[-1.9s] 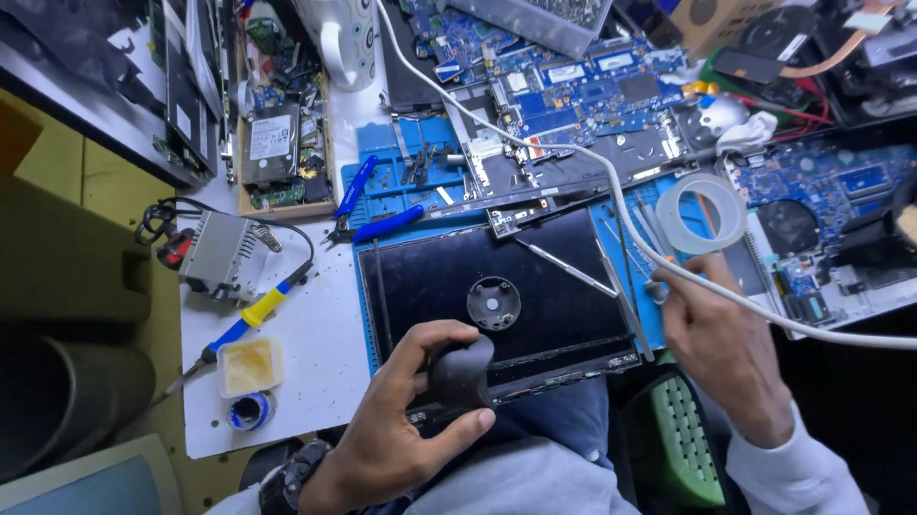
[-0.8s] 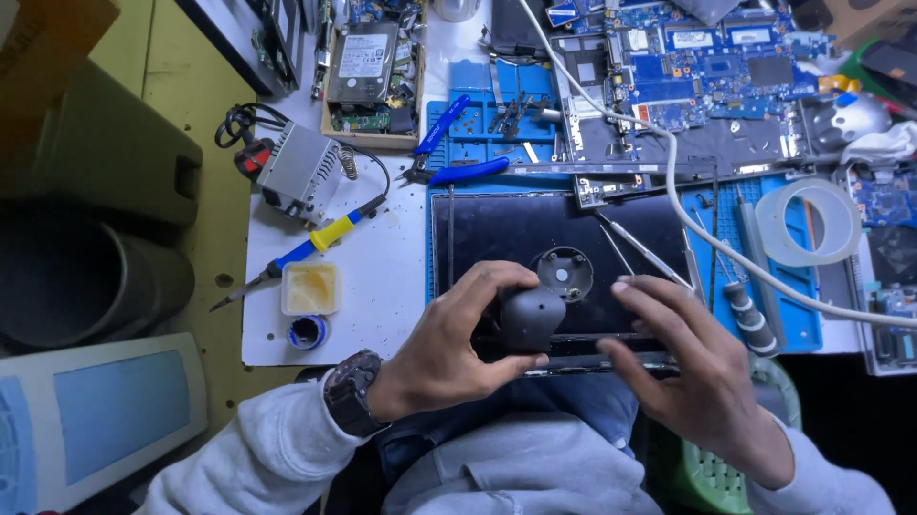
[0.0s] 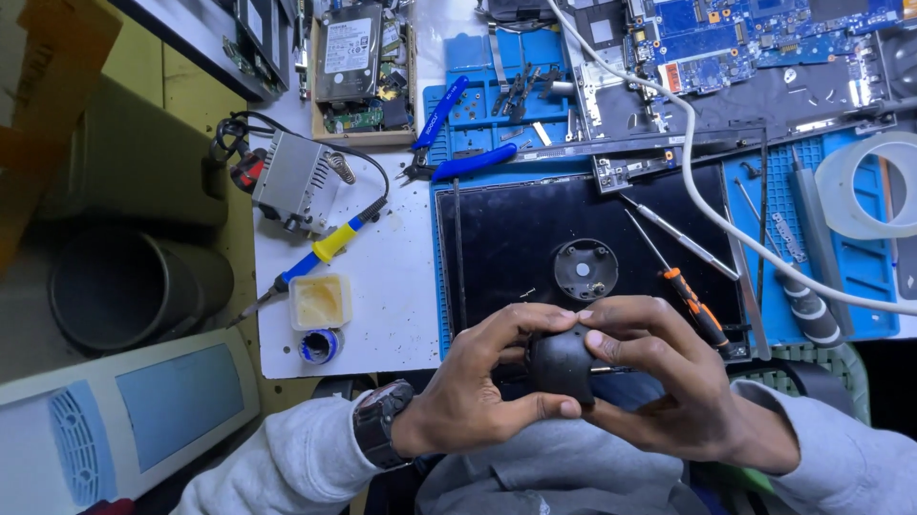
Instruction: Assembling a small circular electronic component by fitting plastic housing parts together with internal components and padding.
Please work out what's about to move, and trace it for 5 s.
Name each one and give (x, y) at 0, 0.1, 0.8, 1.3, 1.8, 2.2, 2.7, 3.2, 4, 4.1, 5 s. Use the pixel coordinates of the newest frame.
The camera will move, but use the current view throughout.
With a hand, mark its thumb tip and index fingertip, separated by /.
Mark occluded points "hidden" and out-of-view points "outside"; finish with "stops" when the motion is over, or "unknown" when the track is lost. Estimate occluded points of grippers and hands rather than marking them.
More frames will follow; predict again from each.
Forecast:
black round speaker housing: (549, 365) (550, 364) (535, 339) (531, 331) (520, 347) (534, 343) (533, 344) (540, 354) (575, 372) (578, 371) (587, 371)
black round housing with silver battery: (576, 365) (578, 364) (616, 366) (630, 341) (679, 352) (646, 344) (635, 322) (636, 316) stops
small green circuit board: hidden hidden hidden (547, 332) (527, 346) (533, 343) (533, 345) (539, 353) (586, 376) (588, 374) (595, 376)
white fluffy padding: hidden hidden hidden (547, 333) (528, 346) (534, 344) (534, 347) (540, 352) (591, 369) (593, 368) (601, 369)
left hand: (579, 410)/(573, 325) (574, 410)/(561, 327) (564, 391)/(533, 313) (549, 386)/(540, 281) (555, 395)/(511, 312) (555, 396)/(520, 301) (555, 389)/(524, 309) (561, 424)/(522, 305) (602, 432)/(586, 329) (600, 430)/(590, 331) (609, 430)/(599, 332)
right hand: (574, 408)/(591, 340) (575, 409)/(595, 344) (590, 419)/(662, 350) (640, 403)/(649, 301) (685, 413)/(724, 304) (642, 398)/(661, 328) (646, 366)/(656, 315) (645, 368)/(651, 310) (598, 406)/(601, 352) (598, 404)/(599, 353) (593, 399)/(600, 355)

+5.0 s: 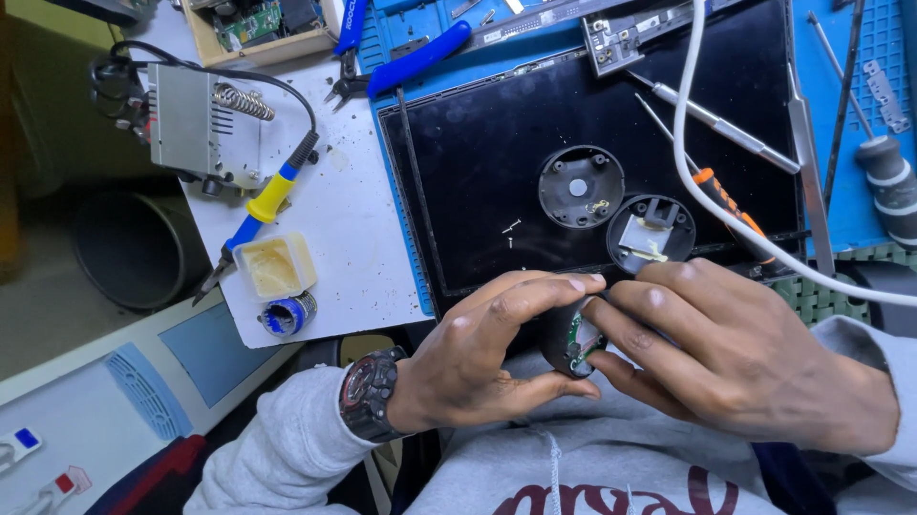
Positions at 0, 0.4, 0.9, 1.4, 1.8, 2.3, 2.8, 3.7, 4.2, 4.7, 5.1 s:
black round speaker housing: (572, 336) (572, 339) (572, 338) (573, 337) (569, 342) (576, 341) (578, 341) (574, 339) (560, 338) (543, 319) (534, 311)
small green circuit board: (583, 339) (586, 341) (586, 339) (587, 339) (583, 344) (588, 345) (589, 344) (588, 347) (637, 339) (637, 318) (646, 339)
white fluffy padding: (589, 333) (590, 335) (589, 334) (589, 332) (592, 340) (595, 343) (596, 341) (583, 323) (567, 337) (545, 319) (536, 311)
left hand: (603, 400)/(581, 291) (602, 395)/(583, 294) (599, 402)/(571, 294) (598, 401)/(571, 295) (601, 401)/(576, 308) (604, 398)/(579, 302) (600, 394)/(576, 305) (596, 403)/(569, 297) (576, 411)/(543, 286) (583, 365)/(545, 276) (577, 355)/(536, 269)
right hand: (584, 362)/(591, 310) (586, 366)/(595, 309) (589, 366)/(597, 309) (585, 367)/(603, 309) (585, 366)/(593, 315) (589, 370)/(598, 320) (591, 371)/(603, 317) (593, 382)/(596, 339) (650, 376)/(648, 304) (659, 344)/(617, 278) (675, 360)/(634, 293)

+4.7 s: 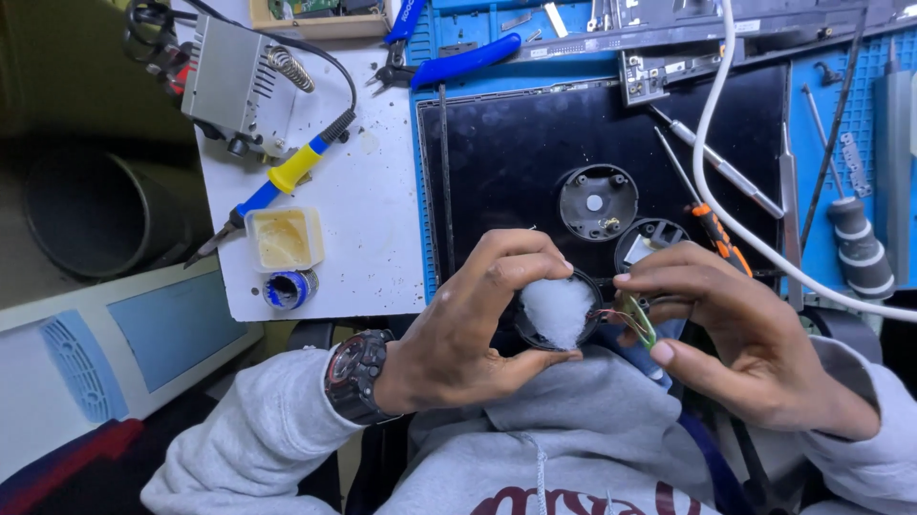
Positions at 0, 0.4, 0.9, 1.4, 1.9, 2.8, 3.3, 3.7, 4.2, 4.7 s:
black round speaker housing: (556, 310) (548, 302) (556, 295) (558, 287) (549, 284) (525, 313) (533, 311) (524, 307) (534, 296) (518, 301)
small green circuit board: (638, 320) (647, 338) (624, 306) (623, 293) (587, 292) hidden hidden hidden hidden hidden
white fluffy padding: (557, 310) (549, 302) (556, 298) (559, 290) (549, 287) (542, 302) (538, 311) (577, 291) (663, 285) (718, 303)
left hand: (585, 359)/(566, 268) (580, 350)/(559, 261) (587, 355)/(558, 265) (582, 333)/(562, 265) (564, 322)/(550, 253) (530, 290)/(538, 258) (539, 295)/(538, 256) (527, 296)/(525, 254) (549, 317)/(520, 251) (511, 273)/(526, 269)
right hand: (656, 346)/(622, 284) (672, 358)/(639, 296) (633, 332)/(628, 282) (630, 313)/(621, 277) (662, 279)/(667, 261) (545, 285)/(555, 270) (552, 287)/(549, 276) (592, 280)/(601, 270) (681, 276)/(688, 256) (742, 299)/(747, 282)

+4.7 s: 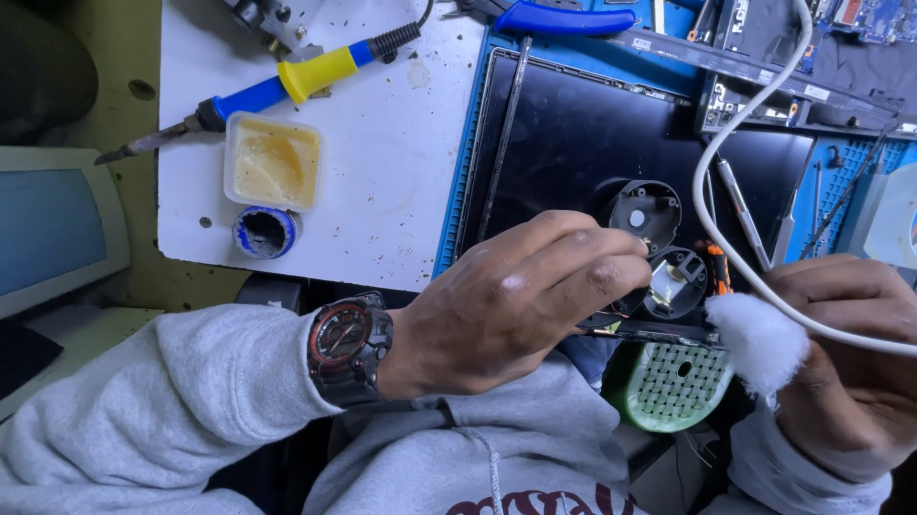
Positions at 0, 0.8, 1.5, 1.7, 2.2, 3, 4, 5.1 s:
black round speaker housing: (609, 306) (634, 309) (643, 310) (643, 312) (648, 315) (642, 314) (672, 328) (640, 332)
small green circuit board: hidden (683, 318) (686, 321) (687, 324) (700, 319) (689, 321) (722, 316) hidden
white fluffy padding: (758, 340) (746, 341) (750, 343) (735, 345) (729, 359) (721, 385) (719, 433) (649, 332)
left hand: (596, 271)/(643, 274) (640, 378)/(647, 283) (646, 352)/(655, 312) (644, 363)/(657, 300) (660, 380)/(639, 320) (637, 374)/(667, 272) (661, 383)/(693, 277) (652, 378)/(683, 286)
right hand: (791, 342)/(789, 326) (790, 350)/(766, 334) (784, 340)/(726, 354) (768, 346)/(759, 329) (759, 356)/(755, 341) (742, 378)/(738, 375) (754, 463)/(735, 431) (670, 340)/(678, 332)

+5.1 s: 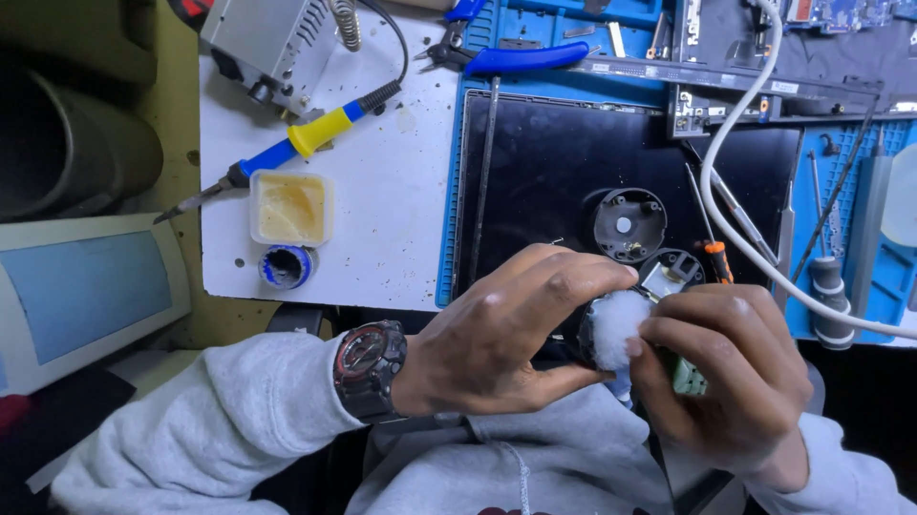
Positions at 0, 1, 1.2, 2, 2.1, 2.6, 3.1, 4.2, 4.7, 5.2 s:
black round speaker housing: (602, 329) (607, 321) (614, 322) (602, 324) (601, 324) (622, 323) (629, 322) (621, 344) (638, 336) (631, 340)
small green circuit board: hidden hidden hidden hidden hidden hidden (682, 325) hidden hidden (671, 381)
white fluffy padding: (618, 329) (623, 321) (624, 322) (615, 318) (612, 318) (626, 320) (630, 318) (625, 336) (628, 332) (635, 338)
left hand: (623, 373)/(629, 281) (621, 373)/(632, 319) (623, 374)/(625, 326) (608, 368)/(614, 319) (615, 366)/(615, 325) (630, 384)/(611, 339) (637, 382)/(626, 340) (616, 377)/(626, 340) (630, 379)/(618, 371) (639, 397)/(621, 363)
right hand: (636, 335)/(646, 328) (693, 342)/(662, 343) (689, 359)/(661, 354) (647, 347)/(604, 343) (650, 344)/(599, 343) (720, 350)/(652, 334) (712, 348)/(654, 330) (668, 346)/(624, 328) (686, 342)/(645, 318) (694, 346)/(665, 325)

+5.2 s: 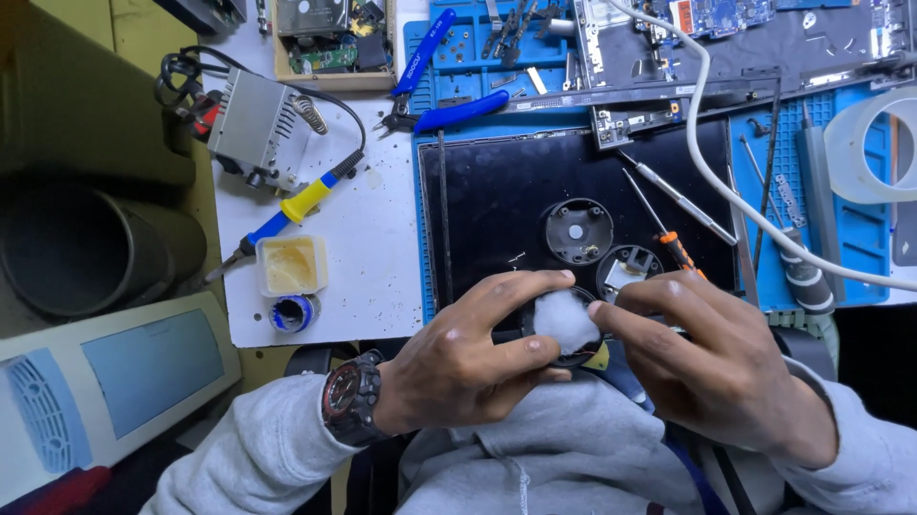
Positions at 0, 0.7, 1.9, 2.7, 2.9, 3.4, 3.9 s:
black round speaker housing: (560, 325) (559, 319) (579, 350) (560, 333) (567, 337) (559, 336) (550, 348)
small green circuit board: (598, 355) (599, 340) hidden (610, 362) (621, 356) (614, 350) (600, 359)
white fluffy padding: (563, 322) (562, 316) (576, 352) (560, 331) (567, 336) (561, 336) (555, 347)
left hand: (570, 372)/(557, 346) (564, 360)/(557, 342) (574, 382)/(574, 367) (565, 398)/(530, 330) (582, 402)/(567, 317) (574, 350)/(563, 313) (563, 361)/(557, 330)
right hand: (632, 325)/(595, 309) (641, 329)/(617, 321) (594, 398)/(576, 341) (561, 401)/(568, 275) (562, 369)/(569, 282) (546, 377)/(559, 293) (557, 371)/(554, 303)

